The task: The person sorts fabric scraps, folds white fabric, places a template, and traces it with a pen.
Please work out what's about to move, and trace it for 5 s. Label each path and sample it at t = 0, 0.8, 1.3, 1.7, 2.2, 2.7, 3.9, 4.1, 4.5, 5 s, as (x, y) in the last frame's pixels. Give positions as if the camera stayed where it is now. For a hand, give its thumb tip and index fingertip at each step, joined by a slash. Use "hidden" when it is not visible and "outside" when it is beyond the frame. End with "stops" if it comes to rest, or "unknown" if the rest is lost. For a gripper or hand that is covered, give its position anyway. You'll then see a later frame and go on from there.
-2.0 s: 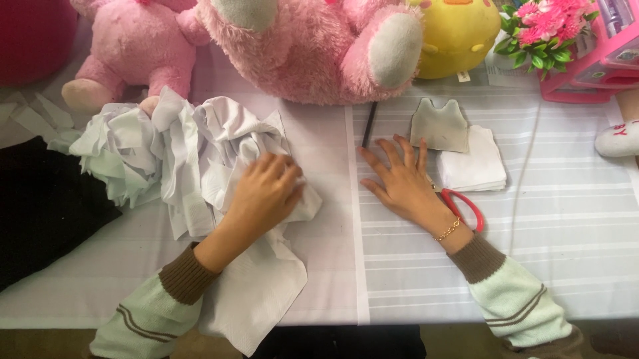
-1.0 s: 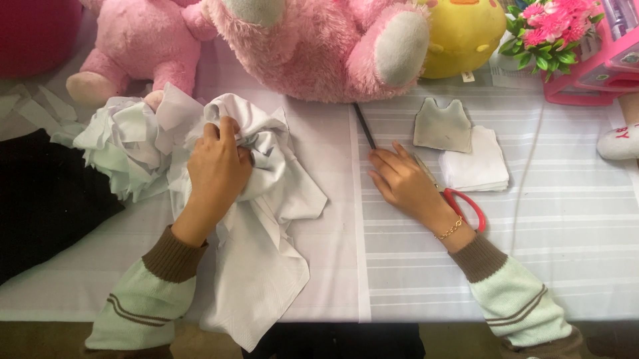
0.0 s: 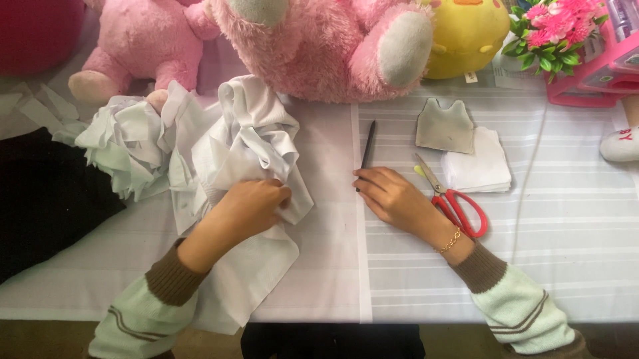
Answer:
bundle of white fabric: (250, 175) (273, 178) (271, 189) (274, 188) (273, 188) (268, 179) (257, 176) stops
black pen: (367, 150) (364, 150) (361, 161) (360, 161) (349, 161) (348, 161) (360, 163) (363, 168) (361, 164) (357, 162)
left hand: (274, 219)/(281, 205) (340, 224)/(344, 216) (329, 191)/(334, 163) (317, 171)/(324, 154) (299, 163)/(295, 131) (270, 138)/(269, 110) (332, 185)/(337, 179) (321, 188)/(320, 164) (297, 151)/(294, 150) (288, 190)/(285, 181)
right hand: (359, 192)/(353, 184) (354, 219)/(351, 174) (351, 209)/(341, 194) (346, 213)/(343, 205) (363, 210)/(359, 215) (358, 202)/(350, 199) (354, 198)/(356, 183) (367, 184)/(368, 179) (357, 191)/(360, 169) (354, 199)/(352, 183)

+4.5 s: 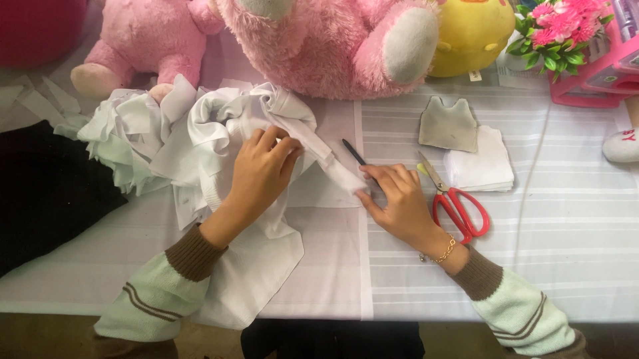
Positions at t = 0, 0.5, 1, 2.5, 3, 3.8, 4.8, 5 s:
bundle of white fabric: (255, 175) (257, 175) (257, 173) (269, 175) (268, 166) (267, 179) (266, 158) (260, 164)
left hand: (297, 150)/(295, 149) (288, 188)/(285, 179) (304, 209)/(303, 188) (270, 137)/(263, 99) (272, 208)/(296, 182) (302, 205)/(301, 193) (237, 142)/(230, 123) (242, 158)/(210, 138)
right hand: (357, 191)/(360, 168) (354, 198)/(353, 182) (350, 204)/(349, 187) (347, 204)/(342, 196) (353, 198)/(351, 193) (341, 227)/(343, 206) (340, 216)/(328, 191) (341, 215)/(327, 189)

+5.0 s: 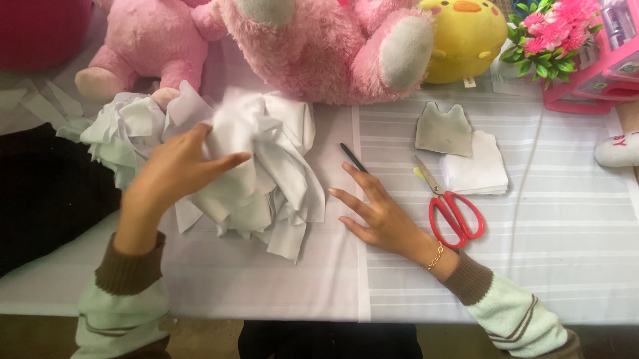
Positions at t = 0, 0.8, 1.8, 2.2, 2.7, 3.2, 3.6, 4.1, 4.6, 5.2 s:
bundle of white fabric: (262, 168) (249, 162) stops
black pen: (355, 161) (355, 161) (355, 161) (365, 174) (390, 170) (403, 144) stops
angular white fabric piece: hidden (301, 168) (336, 211) (330, 173) (334, 236) (343, 226) (361, 230) (365, 191) (371, 215) (364, 223)
left hand: (244, 161)/(212, 142) (313, 209)/(319, 217) (322, 202)/(346, 181) (309, 193)/(351, 176) (345, 245)/(372, 228) (345, 209)/(354, 213) (350, 224)/(367, 191) (345, 231)/(359, 229) (343, 219)/(353, 190) (335, 198)/(332, 194)
right hand: (340, 218)/(327, 192) (337, 218)/(335, 183) (382, 196)/(365, 173) (371, 187)/(370, 174) (400, 187)/(408, 185) (364, 228)/(356, 195) (372, 211)/(368, 216) (392, 182)/(385, 178) (406, 172)/(399, 159) (369, 197)/(371, 194)

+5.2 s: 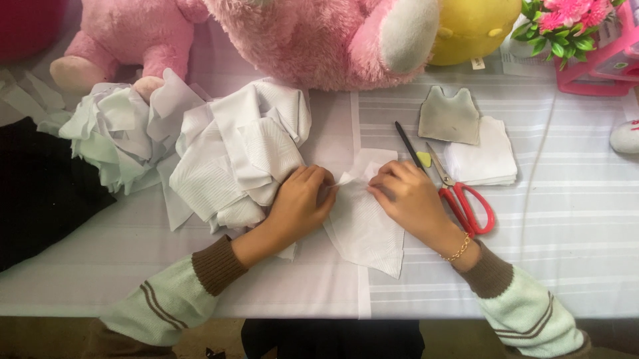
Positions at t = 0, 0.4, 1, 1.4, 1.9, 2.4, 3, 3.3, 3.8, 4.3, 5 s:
angular white fabric piece: (365, 214) (352, 194) (387, 179) (365, 185) (356, 168) (416, 155) (396, 176) (381, 173) (382, 179) (391, 187) (366, 209)
pointed white fabric scrap: hidden hidden (332, 147) (340, 152) (331, 216) (349, 178) (303, 145) (278, 120) (228, 108) (218, 112) (218, 112)
left hand: (335, 190)/(331, 185) (312, 165)/(313, 165) (333, 183)/(346, 160) (347, 193)/(350, 185) (340, 198)/(346, 191) (339, 182)/(347, 161) (297, 161)/(268, 112) (318, 169)/(338, 135) (252, 122)/(267, 117) (349, 198)/(350, 188) (327, 205)/(297, 186)
right hand: (370, 188)/(372, 184) (389, 171)/(387, 168) (403, 176)/(399, 135) (397, 174)/(398, 151) (361, 195)/(372, 147) (440, 140)/(444, 132) (413, 152)/(417, 142) (404, 169)/(398, 157) (409, 178)/(410, 166) (420, 179)/(419, 171) (381, 214)/(375, 183)

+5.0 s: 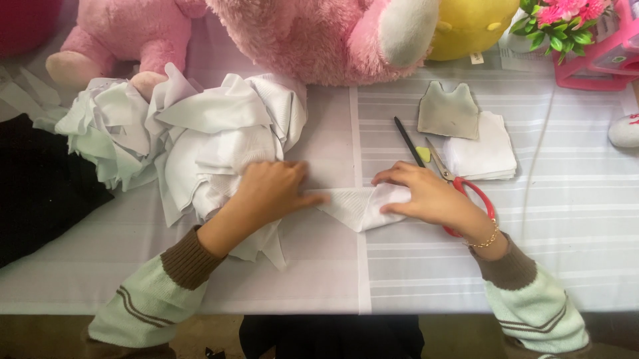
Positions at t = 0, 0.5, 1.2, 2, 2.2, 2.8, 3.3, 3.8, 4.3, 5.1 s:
angular white fabric piece: (364, 206) (369, 218) (368, 216) (367, 192) (363, 173) (364, 170) (356, 172) (356, 194) (358, 191) (353, 190)
grey vest-shaped cardboard template: (448, 111) (448, 111) (448, 111) (448, 111) (448, 111) (448, 111) (448, 111) (448, 111) (446, 108) (464, 94)
left hand: (325, 203)/(296, 184) (327, 184)/(342, 200) (331, 190)/(349, 177) (321, 174)/(341, 171) (307, 166)/(331, 153) (327, 178)/(341, 147) (311, 187)/(323, 161) (322, 186)/(321, 156) (352, 235)/(359, 191) (361, 258)/(379, 219)
right hand: (379, 211)/(374, 180) (394, 201)/(388, 188) (423, 206)/(396, 204) (425, 189)/(402, 185) (420, 184)/(395, 176) (420, 171)/(399, 160) (406, 200)/(384, 200) (426, 178)/(412, 179) (434, 143)/(429, 115) (486, 113)/(472, 99)

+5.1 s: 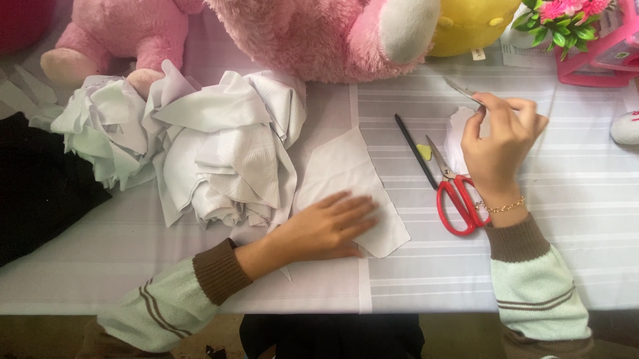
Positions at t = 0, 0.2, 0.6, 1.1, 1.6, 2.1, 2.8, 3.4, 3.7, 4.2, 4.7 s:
angular white fabric piece: (354, 189) (351, 195) (363, 227) (359, 232) (359, 232) (359, 232) (359, 232) (363, 239) (367, 242) stops
grey vest-shaped cardboard template: (467, 93) (465, 108) (372, 161) (380, 166) (346, 162) (350, 192) (358, 207) (361, 223) (363, 223) (363, 223) (365, 218)
left hand: (362, 258)/(381, 219) (361, 236)/(360, 241) (362, 269)/(355, 257) (346, 188)/(345, 169) (341, 205)/(343, 159) (320, 187)/(334, 169) (359, 252)/(356, 235) (370, 305)/(361, 284) (336, 237)/(314, 216) (330, 228)/(320, 205) (338, 237)/(341, 191)
right hand: (489, 111)/(475, 98) (470, 119)/(492, 111) (386, 166)/(385, 151) (376, 197)/(381, 181) (356, 217)/(346, 188) (375, 182)/(373, 154) (375, 199)/(369, 185) (377, 208)/(383, 210) (383, 180)/(382, 164) (392, 173)/(391, 166) (366, 248)/(356, 195)

